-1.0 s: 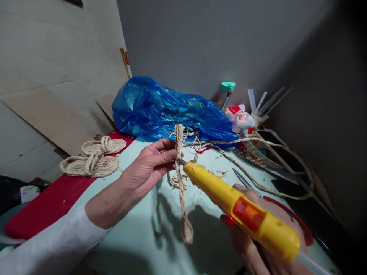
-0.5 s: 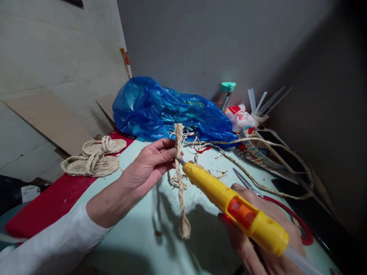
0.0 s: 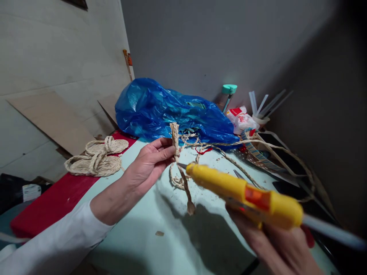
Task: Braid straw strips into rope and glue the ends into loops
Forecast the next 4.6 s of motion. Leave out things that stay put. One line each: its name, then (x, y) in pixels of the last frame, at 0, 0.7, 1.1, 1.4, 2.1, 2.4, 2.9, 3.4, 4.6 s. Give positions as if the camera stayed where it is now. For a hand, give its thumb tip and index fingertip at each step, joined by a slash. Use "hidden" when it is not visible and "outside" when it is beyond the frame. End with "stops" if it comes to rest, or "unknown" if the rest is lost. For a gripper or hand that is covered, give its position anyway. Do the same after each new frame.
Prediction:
yellow hot glue gun: hidden (256, 211) (239, 204) (255, 221) stops
braided straw rope piece: (177, 158) (180, 164) (189, 174) (192, 172) (215, 178) (214, 180) (214, 183) (215, 182) (212, 174)
left hand: (181, 149)/(181, 139) (182, 151)/(181, 139) (192, 161)/(190, 152) (195, 166)/(192, 157) (210, 194)/(208, 185) (210, 196)/(209, 187) (208, 199)/(209, 191) (213, 197)/(208, 186) (190, 167)/(199, 159)

